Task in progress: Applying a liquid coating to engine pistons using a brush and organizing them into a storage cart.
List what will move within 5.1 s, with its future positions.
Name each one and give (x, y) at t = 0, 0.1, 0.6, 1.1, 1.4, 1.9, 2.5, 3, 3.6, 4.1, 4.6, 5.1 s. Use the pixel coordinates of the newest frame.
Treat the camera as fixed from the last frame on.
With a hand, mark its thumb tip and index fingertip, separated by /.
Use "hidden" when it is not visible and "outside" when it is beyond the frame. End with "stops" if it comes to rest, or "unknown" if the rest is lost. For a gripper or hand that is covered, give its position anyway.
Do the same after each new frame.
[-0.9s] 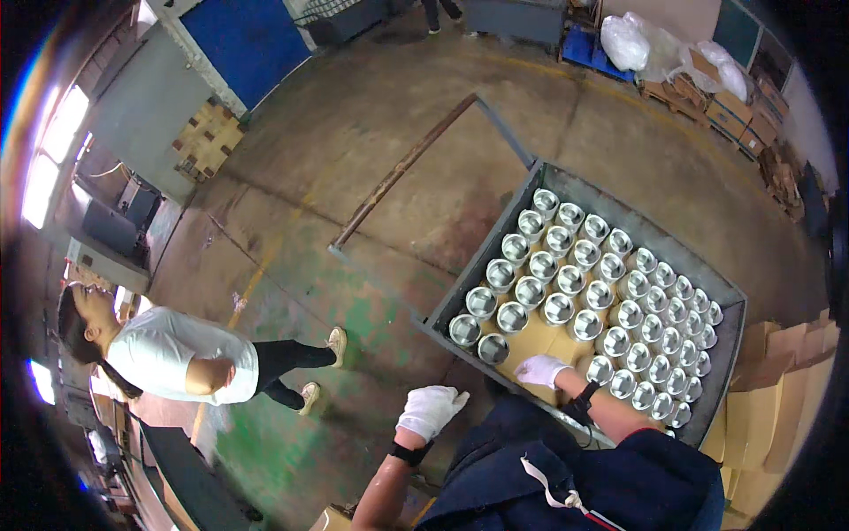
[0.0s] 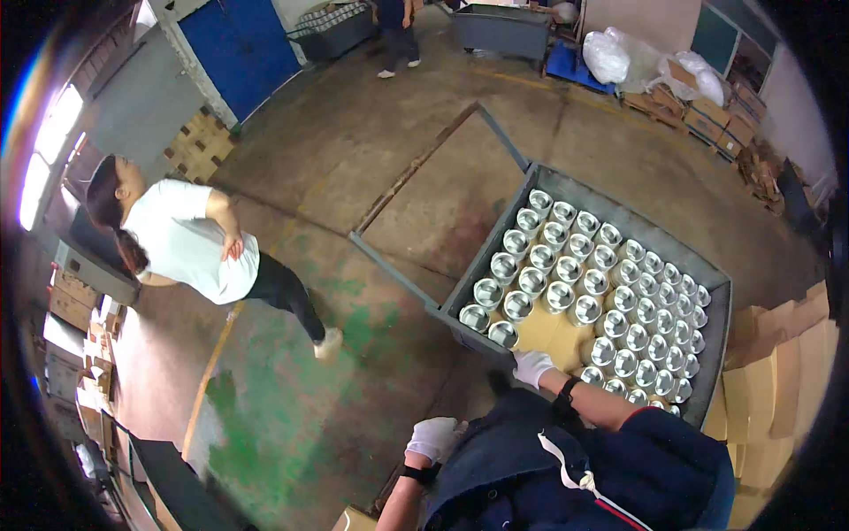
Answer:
left hand: (466, 425)/(452, 434) (462, 428)/(449, 436) (466, 428)/(452, 434) (469, 431)/(456, 437) (465, 433)/(456, 435) (463, 430)/(454, 430) (457, 432)/(450, 435) (452, 436)/(445, 440) (451, 437)/(446, 441) (451, 436)/(444, 440) (447, 435)/(442, 438) (443, 437)/(438, 440)
right hand: (517, 369)/(520, 360) (518, 371)/(522, 363) (516, 391)/(516, 388) (508, 399)/(507, 394) (508, 400)/(506, 397) (447, 353)/(443, 346) (503, 397)/(502, 394) (498, 400)/(497, 397) stops

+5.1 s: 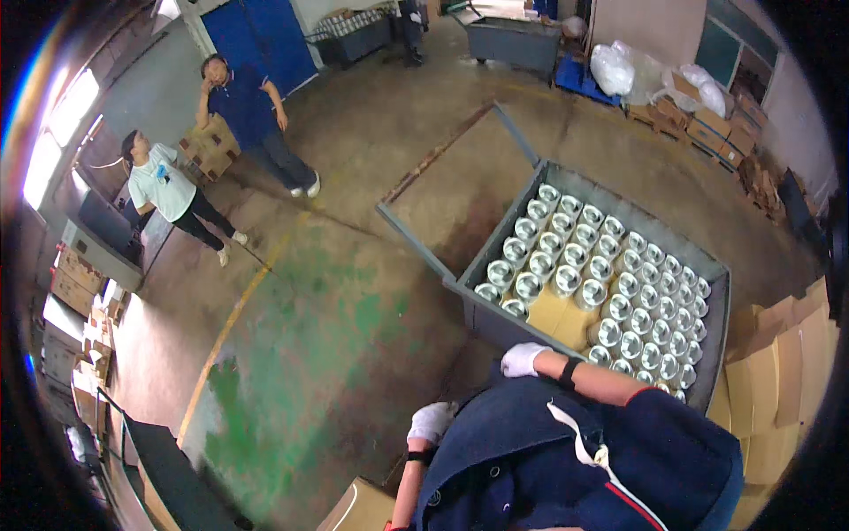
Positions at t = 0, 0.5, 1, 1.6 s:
silver engine piston: (500, 272) (500, 272) (500, 272) (488, 288)
silver engine piston: (486, 293) (486, 293) (486, 293) (477, 320)
left hand: (458, 407)/(451, 413) (446, 393)/(437, 399) (490, 313)/(482, 314) (493, 309)/(488, 298)
right hand: (508, 374)/(508, 373) (534, 340)/(534, 340) (521, 317)/(523, 315) (513, 318)/(514, 321)

